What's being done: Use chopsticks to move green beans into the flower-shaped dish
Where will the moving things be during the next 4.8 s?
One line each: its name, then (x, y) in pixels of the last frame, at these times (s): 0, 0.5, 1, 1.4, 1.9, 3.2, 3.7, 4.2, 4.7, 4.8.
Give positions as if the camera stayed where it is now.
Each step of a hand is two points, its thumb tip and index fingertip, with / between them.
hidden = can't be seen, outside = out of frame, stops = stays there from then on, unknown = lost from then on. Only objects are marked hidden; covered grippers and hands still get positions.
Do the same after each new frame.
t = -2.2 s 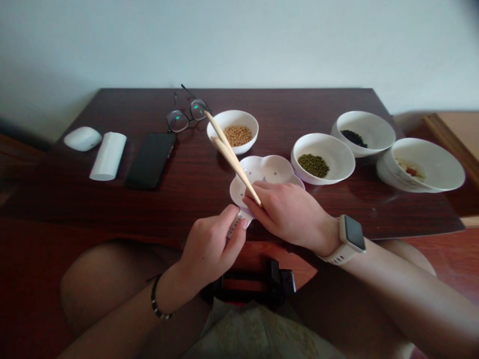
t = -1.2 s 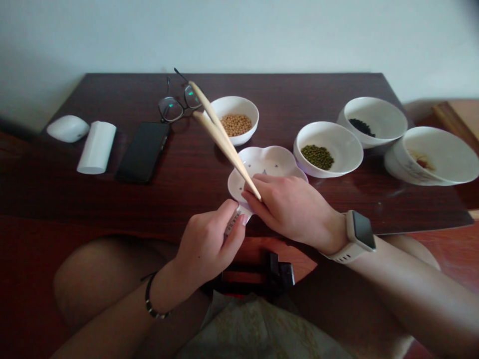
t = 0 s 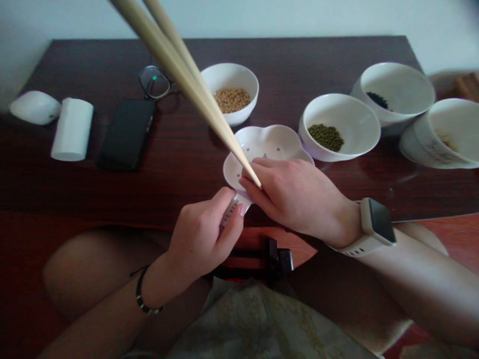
pair of wooden chopsticks: (206, 102) (214, 117) (218, 120) (218, 122) (218, 122) (213, 117) (208, 111) (202, 105) (200, 109) (200, 111)

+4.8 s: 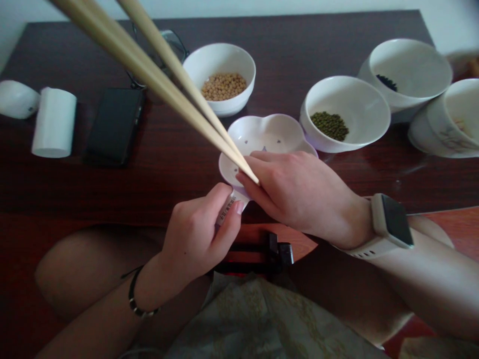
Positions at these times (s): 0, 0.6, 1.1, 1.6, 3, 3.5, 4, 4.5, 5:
pair of wooden chopsticks: (189, 99) (192, 103) (213, 126) (221, 128) (222, 129) (222, 130) (220, 129) stops

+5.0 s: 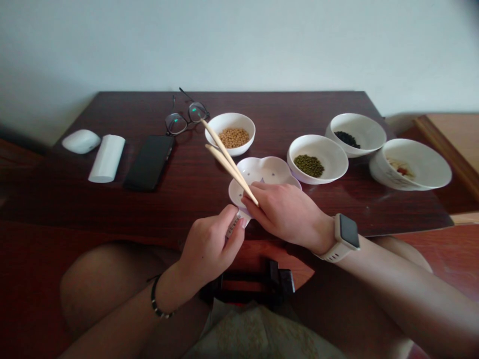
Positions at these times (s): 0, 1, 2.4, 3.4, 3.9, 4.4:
pair of wooden chopsticks: (231, 166) (229, 164) (213, 160) (198, 156) (195, 153) (190, 152)

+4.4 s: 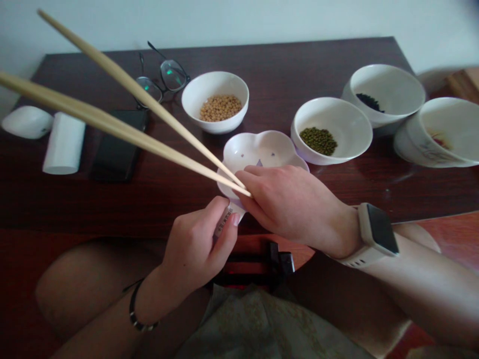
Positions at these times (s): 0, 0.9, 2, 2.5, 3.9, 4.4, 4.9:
pair of wooden chopsticks: (153, 128) (153, 130) (190, 148) (240, 130) (362, 72) (365, 82) (327, 128)
flower-shaped dish with handle: (260, 166) (261, 166) (260, 165) (259, 165) (257, 174) stops
right hand: (239, 195)/(246, 198) (244, 192)/(247, 196) (236, 193)/(245, 196) (237, 185)/(243, 193) (246, 158)/(261, 177) (246, 173)/(258, 178) (255, 154)/(259, 175)

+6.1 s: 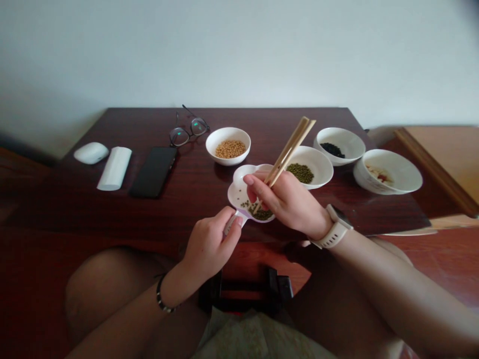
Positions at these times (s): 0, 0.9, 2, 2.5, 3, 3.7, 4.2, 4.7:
pair of wooden chopsticks: (284, 160) (300, 155) (292, 163) (292, 164) (296, 160) (301, 155) (292, 164) (312, 154)
right hand: (244, 181)/(256, 203) (266, 170)/(269, 193) (255, 178)/(266, 201) (255, 180)/(264, 201) (258, 176)/(265, 198) (262, 169)/(267, 193) (256, 176)/(263, 197) (269, 165)/(271, 188)

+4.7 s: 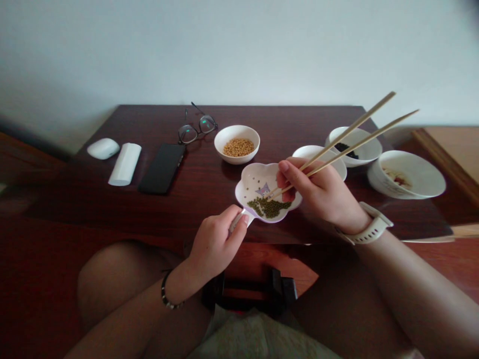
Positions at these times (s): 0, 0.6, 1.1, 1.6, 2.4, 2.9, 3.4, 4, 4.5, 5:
pair of wooden chopsticks: (329, 154) (384, 158) (393, 167) (363, 173) (333, 177) (322, 182) (335, 175) (322, 185) (317, 188) (332, 183)
flower-shaped dish with handle: (267, 192) (259, 195) (258, 190) (256, 185) (256, 187) stops
left hand: (247, 217)/(242, 231) (240, 215)/(237, 230) (236, 218)/(231, 238) (236, 216)/(234, 234) (237, 218)/(235, 236) stops
right hand: (282, 164)/(282, 187) (315, 152)/(303, 179) (317, 157)/(303, 181) (296, 172)/(290, 191) (283, 175)/(281, 197) (274, 184)/(275, 203) (287, 170)/(284, 195) (288, 172)/(278, 189) (317, 158)/(305, 186) (340, 152)/(324, 181)

